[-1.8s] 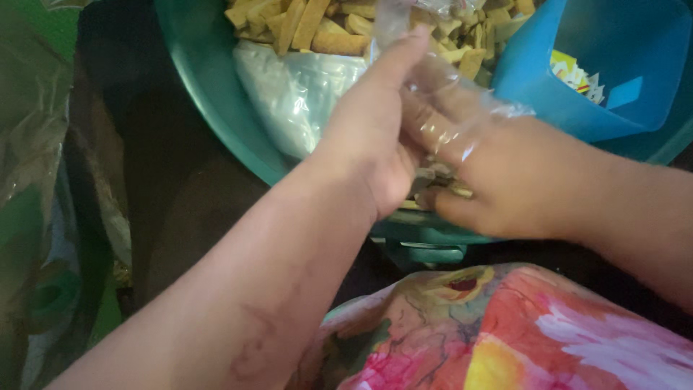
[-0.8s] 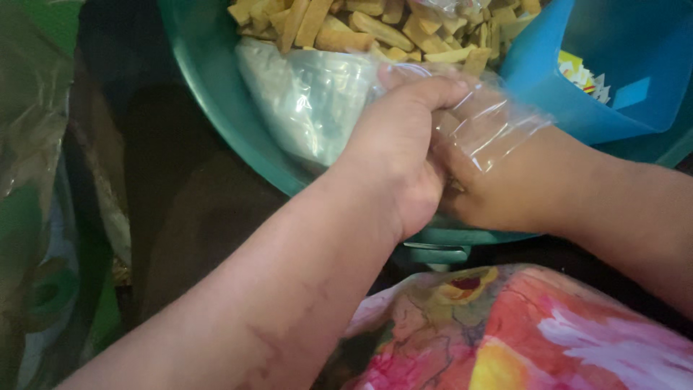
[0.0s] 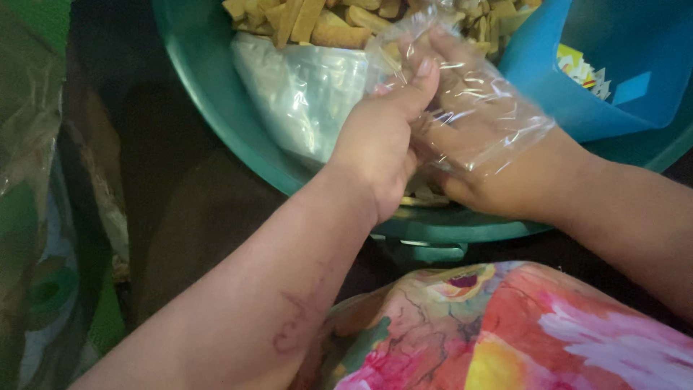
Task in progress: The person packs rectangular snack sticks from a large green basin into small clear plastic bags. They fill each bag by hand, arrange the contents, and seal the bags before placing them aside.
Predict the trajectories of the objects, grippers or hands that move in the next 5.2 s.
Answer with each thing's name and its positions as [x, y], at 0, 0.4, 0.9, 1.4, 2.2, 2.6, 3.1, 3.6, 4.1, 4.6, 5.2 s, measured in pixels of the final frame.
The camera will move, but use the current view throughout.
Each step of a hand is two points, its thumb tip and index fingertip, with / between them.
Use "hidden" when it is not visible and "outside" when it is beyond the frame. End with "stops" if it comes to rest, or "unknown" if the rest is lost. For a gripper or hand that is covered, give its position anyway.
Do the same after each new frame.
small clear plastic bag: [460, 95] [459, 95] [464, 98] [466, 99] [471, 109] [479, 119] [478, 120] [497, 117] [538, 106] [544, 106] [551, 106]
handful of yellow snack sticks: hidden hidden hidden hidden hidden hidden hidden hidden [297, 22] [300, 29] [328, 44]
left hand: [427, 67]/[435, 66] [430, 77]/[439, 68] [437, 78]/[453, 72] [438, 98]/[444, 55] [461, 111]/[475, 118] [466, 113]/[475, 110] [460, 108]/[462, 107] [482, 114]/[484, 112] [315, 35]/outside [303, 51]/[274, 2] [323, 63]/[302, 2]
right hand: [440, 170]/[391, 104] [431, 172]/[393, 114] [437, 165]/[391, 113] [439, 163]/[402, 128] [414, 193]/[393, 96] [427, 177]/[394, 95] [430, 180]/[395, 96] [443, 180]/[419, 100] [469, 175]/[468, 49] [474, 174]/[472, 47] [480, 174]/[476, 48]

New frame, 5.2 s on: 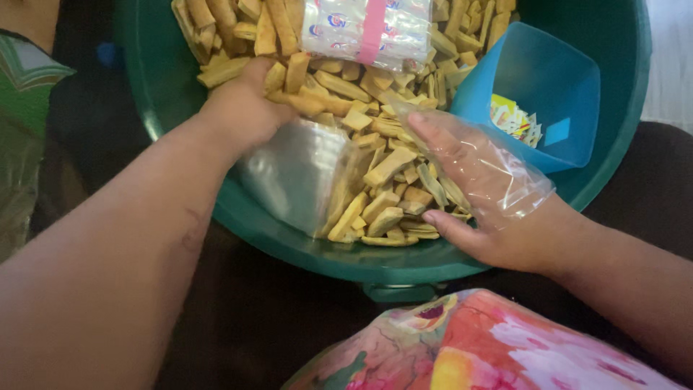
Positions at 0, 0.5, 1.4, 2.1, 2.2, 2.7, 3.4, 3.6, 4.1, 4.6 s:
small clear plastic bag: [482, 163] [494, 153] [423, 139] [302, 118] [314, 120] [328, 119] [332, 121] [333, 121] [334, 123] [336, 126]
handful of yellow snack sticks: [298, 95] [332, 83] hidden hidden hidden hidden hidden hidden hidden hidden
left hand: [293, 113]/[272, 60] [331, 110]/[318, 57] [409, 107]/[424, 105] [288, 106]/[304, 86] [301, 109]/[322, 89] [304, 104]/[349, 104] [298, 103]/[348, 100] [299, 103]/[347, 102] [302, 104]/[350, 102] [307, 105]/[354, 103]
right hand: [432, 219]/[413, 117] [430, 205]/[444, 94] [419, 228]/[391, 164] [415, 225]/[362, 202] [417, 224]/[369, 198] [415, 217]/[386, 178] [416, 208]/[396, 153] [415, 211]/[395, 176] [417, 194]/[408, 160] [420, 203]/[405, 159]

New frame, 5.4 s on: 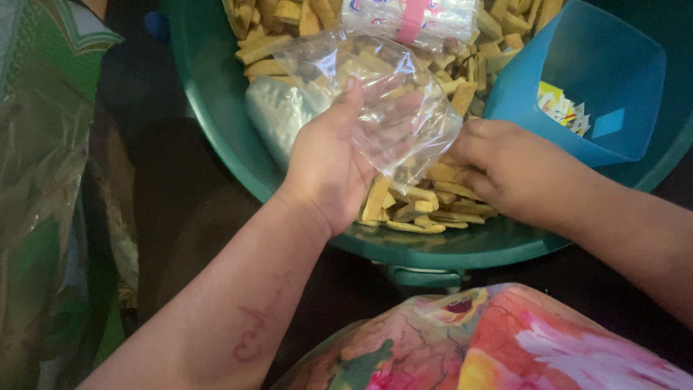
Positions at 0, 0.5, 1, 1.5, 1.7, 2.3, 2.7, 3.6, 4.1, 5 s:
small clear plastic bag: [379, 104] [379, 106] [379, 102] [378, 105] [377, 103] [374, 102] [377, 100] [373, 101] [373, 100] [368, 91]
blue plastic container of labels: [580, 87] [580, 87] [580, 87] [580, 87] [580, 87] [580, 87] [580, 87] [580, 87] [571, 80] [592, 35]
bunch of yellow snack sticks: hidden hidden hidden hidden hidden hidden [446, 170] [476, 137] [552, 97] [551, 117]
right hand: [463, 183]/[446, 160] [471, 172]/[462, 148] [454, 173]/[443, 153] [455, 181]/[448, 143] [451, 180]/[449, 139] [446, 183]/[437, 158] [447, 180]/[438, 159] [471, 155]/[463, 119] [522, 140]/[562, 80] [530, 142]/[532, 113]

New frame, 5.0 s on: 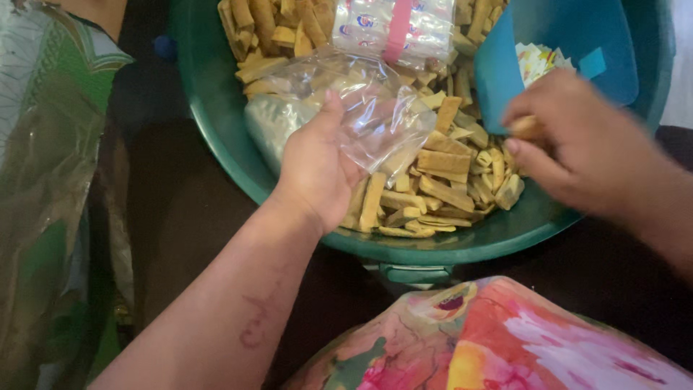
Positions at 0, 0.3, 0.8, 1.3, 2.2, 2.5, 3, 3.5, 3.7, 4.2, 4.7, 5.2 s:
bunch of yellow snack sticks: [527, 128] [460, 128] [440, 159] [446, 157] [435, 189] [438, 202] [481, 194] [482, 193] [447, 212] [455, 205] [460, 144] [467, 144]
left hand: [329, 94]/[374, 96] [331, 99]/[376, 100] [335, 102]/[376, 103] [340, 100]/[382, 102] [339, 99]/[381, 102] [339, 100]/[381, 104] [337, 100]/[379, 102] [334, 98]/[376, 101] [335, 96]/[377, 101] [335, 96]/[379, 100] [343, 102]/[382, 105] [334, 93]/[380, 103]
right hand: [509, 151]/[510, 125] [467, 148]/[469, 130] [447, 171]/[452, 150] [451, 162]/[453, 152] [441, 198]/[428, 174] [448, 216]/[437, 186] [494, 198]/[480, 199] [490, 200]/[481, 185] [460, 221]/[443, 200] [456, 218]/[447, 195] [453, 145]/[463, 146] [463, 146]/[471, 140]

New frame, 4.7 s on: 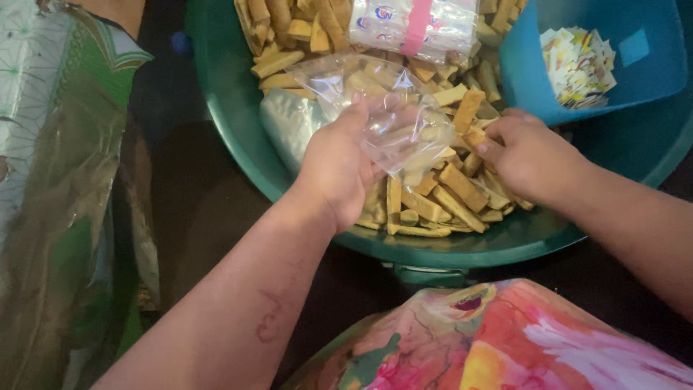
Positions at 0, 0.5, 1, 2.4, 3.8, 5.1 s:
bunch of yellow snack sticks: [479, 140] [486, 140] [528, 150] [456, 186] [463, 233] [519, 207]
left hand: [357, 99]/[397, 101] [347, 90]/[394, 99] [339, 87]/[390, 96] [345, 90]/[392, 102] stops
right hand: [471, 141]/[481, 142] [481, 142]/[490, 135] [525, 147]/[519, 152] [452, 207]/[458, 176] [477, 243]/[447, 216] [509, 216]/[533, 211]

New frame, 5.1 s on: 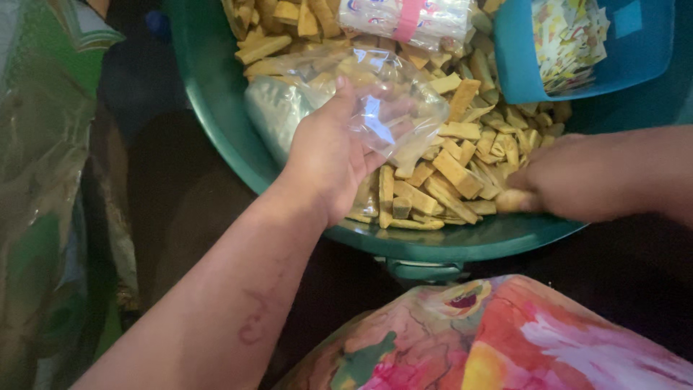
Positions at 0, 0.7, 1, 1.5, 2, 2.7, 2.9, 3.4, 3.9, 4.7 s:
small clear plastic bag: [370, 103] [371, 103] [377, 109] [407, 103] [412, 95] [440, 102] [432, 111] [439, 101] [419, 98] [426, 97]
bunch of yellow snack sticks: [513, 200] [504, 179] [481, 135] [472, 117] [459, 137] [494, 106] [491, 119] [475, 128] [468, 127] [478, 113]
left hand: [342, 80]/[389, 91] [351, 85]/[391, 97] [343, 89]/[390, 95] [410, 102]/[434, 107] [420, 99]/[432, 103] [453, 105]/[467, 126] [451, 114]/[468, 136] [436, 102]/[449, 106] [383, 86]/[417, 94] [424, 92]/[430, 92]
right hand: [503, 209]/[526, 204] [501, 182]/[518, 181] [490, 162]/[466, 101] [465, 139]/[464, 84] [462, 167]/[456, 110] [482, 133]/[483, 81] [479, 141]/[464, 100] [455, 156]/[450, 100] [459, 157]/[462, 94] [452, 148]/[457, 90]

